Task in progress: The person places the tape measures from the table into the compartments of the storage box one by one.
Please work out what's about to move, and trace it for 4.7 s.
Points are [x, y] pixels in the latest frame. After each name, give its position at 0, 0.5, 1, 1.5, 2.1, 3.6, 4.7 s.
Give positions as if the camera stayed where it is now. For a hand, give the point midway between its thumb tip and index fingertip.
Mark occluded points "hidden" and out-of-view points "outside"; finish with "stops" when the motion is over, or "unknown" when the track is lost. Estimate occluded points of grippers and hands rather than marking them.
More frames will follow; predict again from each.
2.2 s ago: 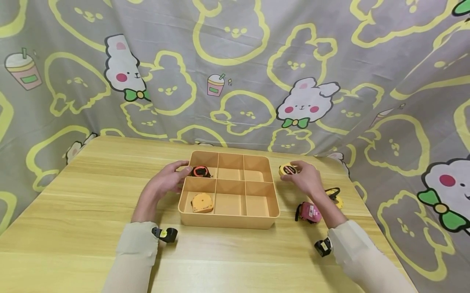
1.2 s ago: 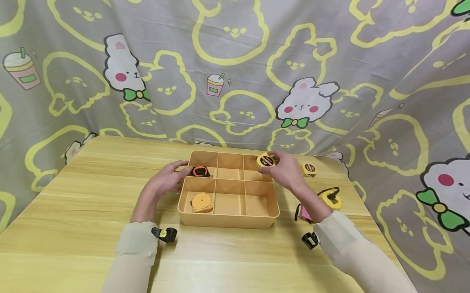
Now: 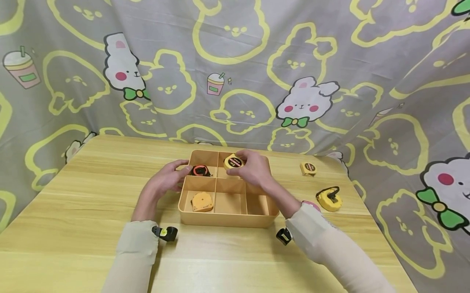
small yellow tape measure with dark round label: [234, 162] [231, 164] [228, 167] [227, 167] hidden [230, 176] [230, 176]
right hand: [231, 163] [228, 166] [225, 169] [225, 170] [225, 168] [231, 163] [248, 163]

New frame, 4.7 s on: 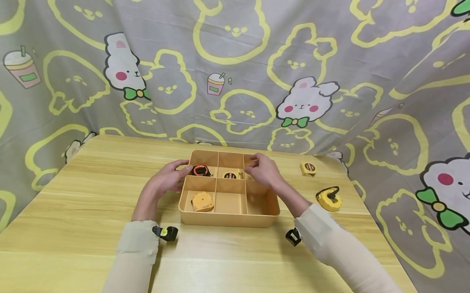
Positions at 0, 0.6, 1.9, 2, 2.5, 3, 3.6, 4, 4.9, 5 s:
right hand: [248, 163] [258, 164] [298, 162] [299, 162] [307, 166] [315, 172] [325, 181] [328, 188] [329, 196] [329, 196]

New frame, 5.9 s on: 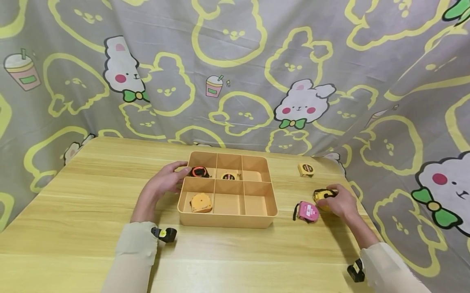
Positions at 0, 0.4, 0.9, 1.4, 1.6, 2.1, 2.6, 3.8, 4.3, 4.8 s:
large yellow tape measure with black strap: [325, 199] [324, 199] [325, 199] [324, 197] [324, 196] [320, 193] [318, 190] [308, 180] [300, 179] [294, 177]
right hand: [326, 197] [326, 196] [327, 195] [326, 194] [325, 193] [323, 189] [318, 188] [307, 180] [300, 179] [293, 178]

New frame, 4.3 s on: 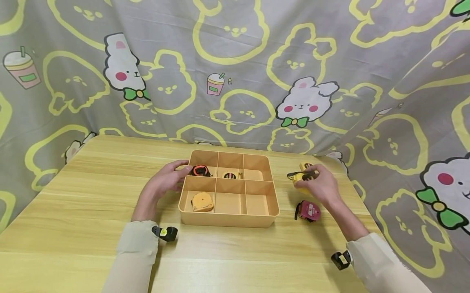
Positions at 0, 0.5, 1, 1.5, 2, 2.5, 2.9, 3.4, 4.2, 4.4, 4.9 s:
large yellow tape measure with black strap: [303, 178] [296, 176] [289, 176] [278, 175] [264, 176] [252, 179] [244, 183] [239, 185] [233, 187] [232, 187] [228, 191]
right hand: [302, 178] [295, 177] [288, 177] [277, 176] [261, 177] [248, 181] [240, 185] [236, 188] [229, 190] [228, 191] [224, 194]

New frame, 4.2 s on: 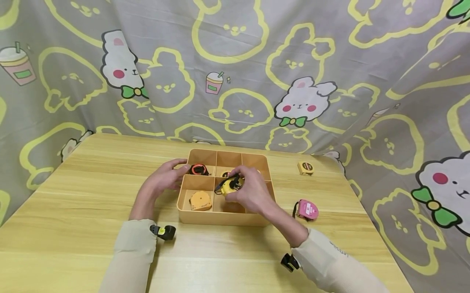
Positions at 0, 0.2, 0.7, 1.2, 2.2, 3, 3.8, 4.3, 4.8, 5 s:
large yellow tape measure with black strap: [232, 186] [231, 186] [226, 190] [224, 192] [224, 196] [223, 198] [223, 200] [223, 200] [227, 201] [227, 201]
right hand: [228, 189] [227, 190] [222, 193] [221, 196] [220, 200] [221, 200] [221, 198] [221, 198] [231, 188] [236, 184]

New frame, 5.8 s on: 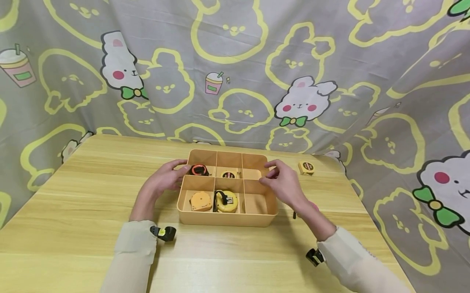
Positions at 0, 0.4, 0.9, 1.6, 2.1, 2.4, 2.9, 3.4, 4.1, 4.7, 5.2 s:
small squarish yellow tape measure: [306, 168] [306, 168] hidden hidden [303, 165] [302, 167] [302, 168] [299, 172] stops
right hand: [263, 175] [279, 168] [297, 161] [302, 159] [304, 164] [304, 170] [304, 171] [303, 178] [302, 180] [301, 178] [303, 182]

